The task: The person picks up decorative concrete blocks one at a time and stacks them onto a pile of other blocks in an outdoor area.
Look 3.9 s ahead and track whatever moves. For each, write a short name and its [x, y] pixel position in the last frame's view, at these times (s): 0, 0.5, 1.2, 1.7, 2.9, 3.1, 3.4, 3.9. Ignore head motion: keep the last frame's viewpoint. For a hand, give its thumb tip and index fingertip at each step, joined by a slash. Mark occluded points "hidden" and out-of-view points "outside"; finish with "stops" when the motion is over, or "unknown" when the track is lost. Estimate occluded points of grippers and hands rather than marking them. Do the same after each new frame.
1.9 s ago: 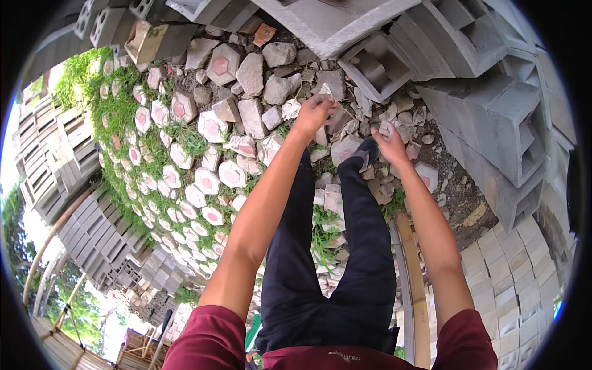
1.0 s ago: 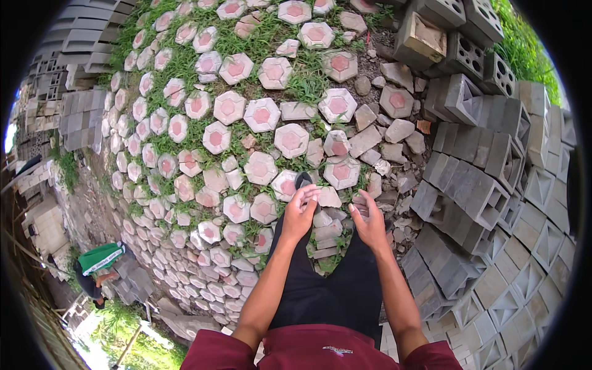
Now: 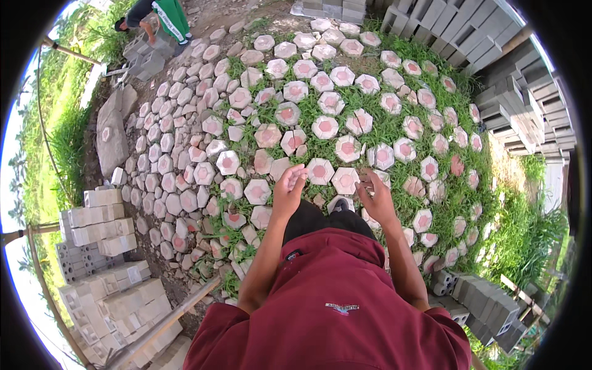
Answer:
left hand: [303, 176]/[302, 166] [254, 158]/[252, 153] [181, 85]/[181, 84] [164, 55]/[164, 56] [111, 61]/[113, 63] [108, 61]/[110, 61] [105, 58]/[106, 58] [109, 54]/[112, 53]
right hand: [359, 187]/[365, 170] [284, 129]/[280, 113] [207, 58]/[207, 54] [176, 31]/[177, 31] [123, 45]/[124, 45] [121, 46]/[122, 46] [114, 45]/[115, 45] [119, 42]/[122, 41]

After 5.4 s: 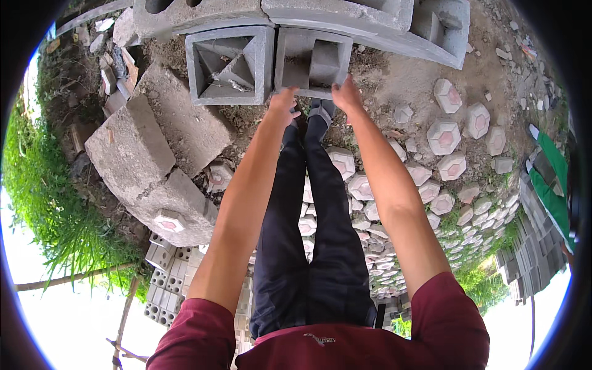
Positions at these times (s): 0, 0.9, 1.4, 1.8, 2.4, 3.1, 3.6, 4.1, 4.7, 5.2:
gray square concrete block with curved divider: [313, 63] [313, 67] [311, 70] [312, 72] [314, 71] [312, 80] [312, 78] [313, 67] [318, 90] [315, 144]
left hand: [297, 88]/[291, 90] [291, 77]/[294, 85] [291, 77]/[292, 84] [290, 78]/[294, 85] [288, 75]/[292, 84] [289, 79]/[290, 88] [290, 78]/[291, 86] [304, 86]/[300, 85] [312, 117]/[297, 105] [281, 184]/[275, 159]
right hand: [334, 85]/[351, 74] [333, 85]/[351, 76] [333, 86]/[352, 76] [333, 86]/[354, 76] [334, 87]/[348, 76] [335, 91]/[349, 80] [333, 89]/[348, 80] [334, 89]/[342, 78] [327, 123]/[335, 116] [400, 200]/[395, 183]

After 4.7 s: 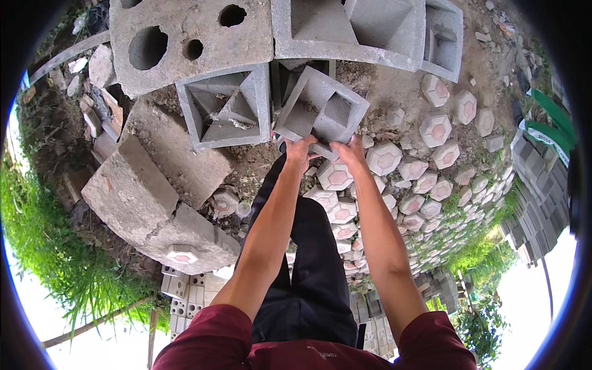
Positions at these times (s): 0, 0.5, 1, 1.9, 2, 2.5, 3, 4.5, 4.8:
gray square concrete block with curved divider: [321, 112] [333, 179] [360, 343] outside outside [424, 364] [435, 357] [460, 325] [458, 324]
left hand: [317, 138]/[299, 127] [307, 220]/[296, 195] [299, 368]/[300, 338] outside outside [459, 364]/[453, 353] [465, 354]/[457, 345] [475, 322]/[468, 317] [470, 324]/[465, 319]
right hand: [332, 143]/[338, 134] [415, 217]/[406, 197] [443, 325]/[419, 298] outside outside [406, 369]/[408, 359] [413, 366]/[417, 352] [446, 335]/[447, 326] [444, 332]/[445, 325]

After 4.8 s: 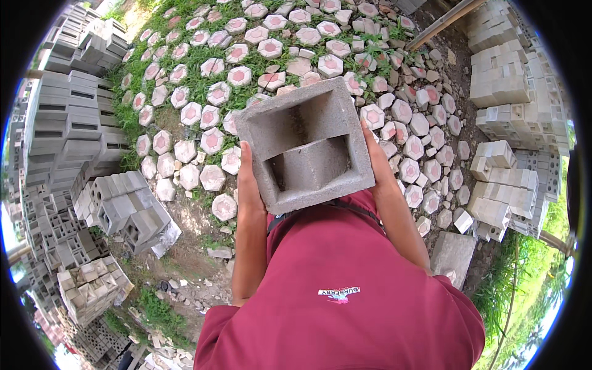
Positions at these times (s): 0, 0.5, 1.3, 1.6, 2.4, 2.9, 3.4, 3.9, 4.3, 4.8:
gray square concrete block with curved divider: [305, 145] [332, 52] outside outside outside outside outside outside outside outside
left hand: [243, 143]/[267, 136] [303, 47]/[296, 55] outside outside outside outside outside outside outside outside
right hand: [362, 125]/[345, 125] [378, 46]/[360, 51] outside outside outside outside outside outside outside outside

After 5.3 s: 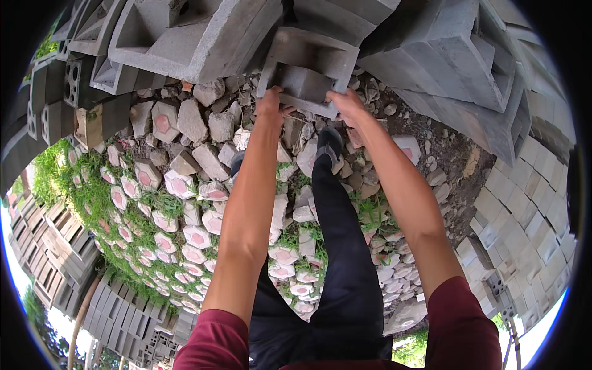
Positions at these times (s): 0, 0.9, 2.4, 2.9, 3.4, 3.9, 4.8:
gray square concrete block with curved divider: [307, 72] [312, 55] hidden hidden hidden hidden hidden
left hand: [280, 87]/[280, 91] [285, 69]/[280, 72] [185, 349]/[186, 340] outside outside outside outside
right hand: [328, 97]/[329, 99] [327, 72]/[330, 79] [145, 338]/[148, 335] [184, 369]/[185, 366] outside outside outside

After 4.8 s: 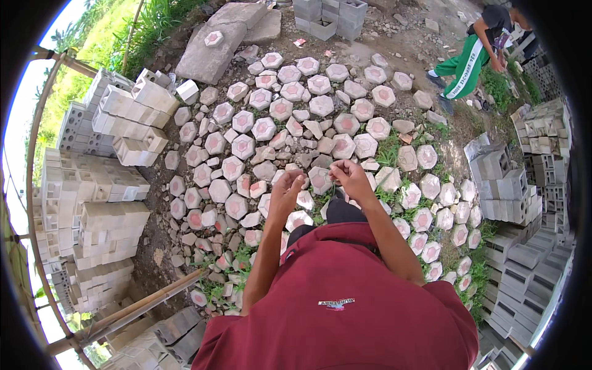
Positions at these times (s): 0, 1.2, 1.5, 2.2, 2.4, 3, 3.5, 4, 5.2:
gray square concrete block with curved divider: [307, 5] [307, 5] [307, 5] [307, 5] [307, 5] [307, 5] [311, 4] outside outside
left hand: [299, 177]/[301, 173] [263, 10]/[266, 13] [275, 1]/[276, 2] outside outside [298, 1]/[293, 1] [299, 2]/[300, 1] outside outside
right hand: [334, 168]/[332, 168] [298, 19]/[297, 22] outside outside outside [311, 1]/[320, 8] [313, 7]/[320, 8] outside outside

